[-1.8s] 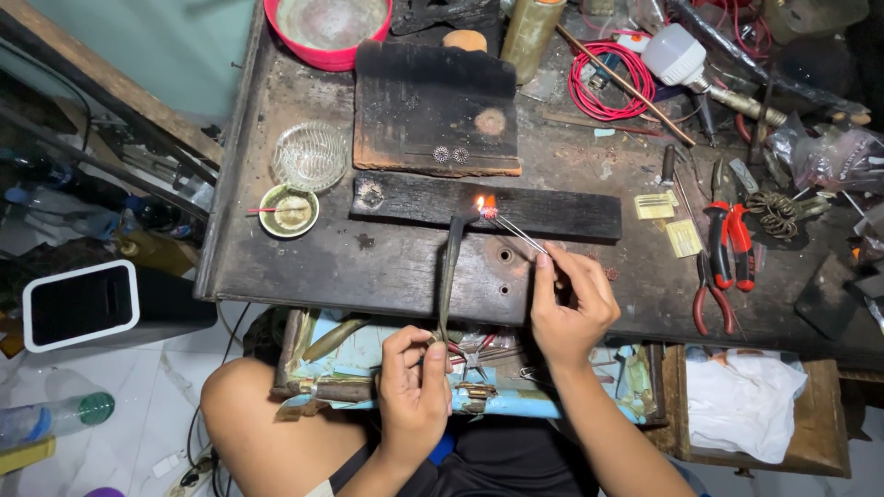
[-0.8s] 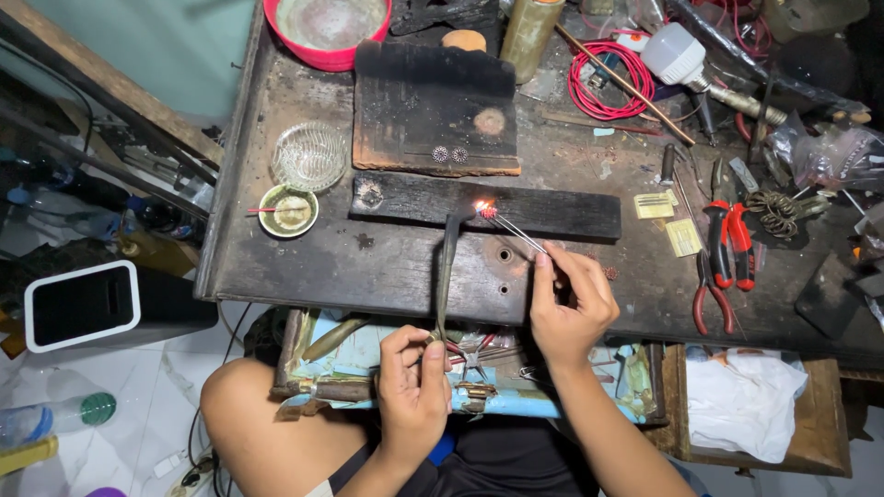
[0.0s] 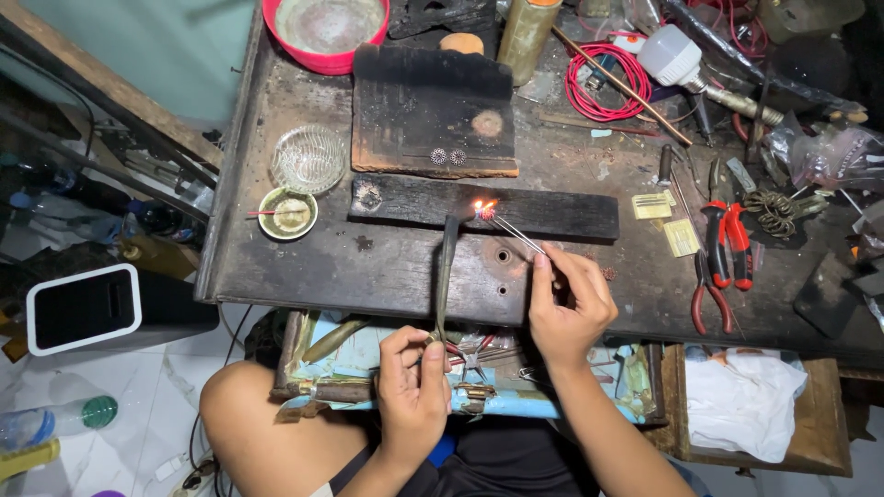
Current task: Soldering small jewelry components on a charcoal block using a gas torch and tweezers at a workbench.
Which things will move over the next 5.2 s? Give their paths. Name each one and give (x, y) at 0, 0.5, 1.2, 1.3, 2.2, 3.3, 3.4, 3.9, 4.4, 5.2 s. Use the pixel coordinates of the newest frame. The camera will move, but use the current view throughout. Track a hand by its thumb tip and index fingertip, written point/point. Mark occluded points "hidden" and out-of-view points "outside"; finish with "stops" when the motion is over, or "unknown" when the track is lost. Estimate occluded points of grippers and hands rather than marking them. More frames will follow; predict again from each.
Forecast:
gas torch with bent nozzle: (441, 316) (444, 316) (443, 316) (443, 316) (443, 316) (443, 316) (440, 317) (56, 188) (201, 116) hidden
metal tweezers: (522, 239) (523, 240) (524, 240) (525, 240) (524, 240) (528, 243) (528, 243) (524, 241) (524, 244) (491, 265)
left hand: (439, 353)/(426, 337) (441, 351)/(431, 335) (441, 353)/(428, 337) (441, 353)/(428, 337) (441, 353)/(428, 337) (438, 353)/(427, 337) (437, 355)/(425, 338) (35, 192)/(48, 186) (192, 144)/(183, 144) (464, 307)/(467, 285)
right hand: (542, 259)/(549, 245) (542, 260)/(547, 245) (544, 259)/(549, 245) (542, 258)/(548, 246) (543, 259)/(549, 246) (547, 263)/(552, 250) (548, 264)/(553, 250) (549, 264)/(556, 251) (545, 261)/(545, 256) (504, 290)/(510, 291)

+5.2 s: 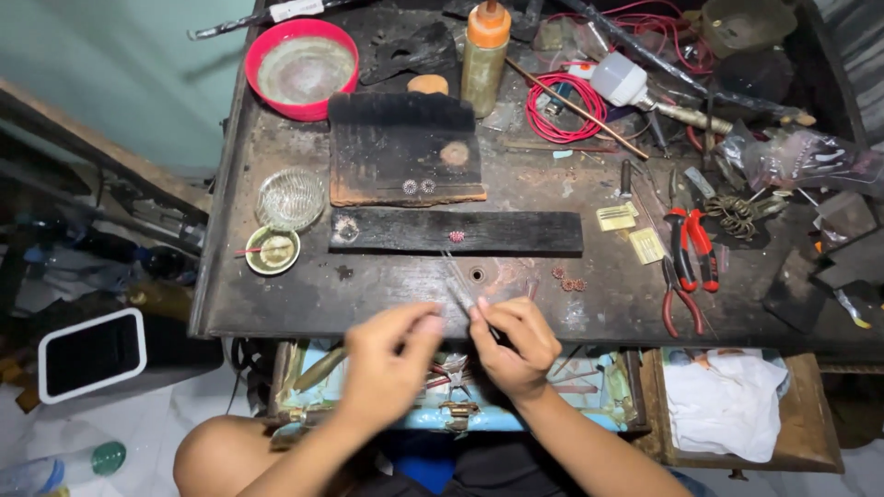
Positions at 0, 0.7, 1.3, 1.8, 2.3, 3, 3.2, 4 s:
metal tweezers: (461, 286) (409, 204) (428, 218) (431, 218) (506, 259) (517, 274) (515, 274) (400, 218)
small coiled wire jewelry piece: (456, 236) (456, 236) (460, 235) (463, 183) (486, 221) (501, 233) (498, 234) (440, 192)
left hand: (435, 327)/(439, 307) (390, 207)/(401, 201) (406, 209)/(414, 206) (411, 239)/(416, 231) (530, 296)/(517, 300) (545, 309)/(524, 328) (543, 312)/(524, 327) (381, 236)/(387, 224)
right hand: (476, 309)/(481, 310) (463, 321)/(465, 311) (464, 320)/(464, 315) (476, 322)/(474, 316) (542, 311)/(534, 282) (553, 317)/(541, 295) (552, 318)/(540, 295) (459, 380)/(454, 379)

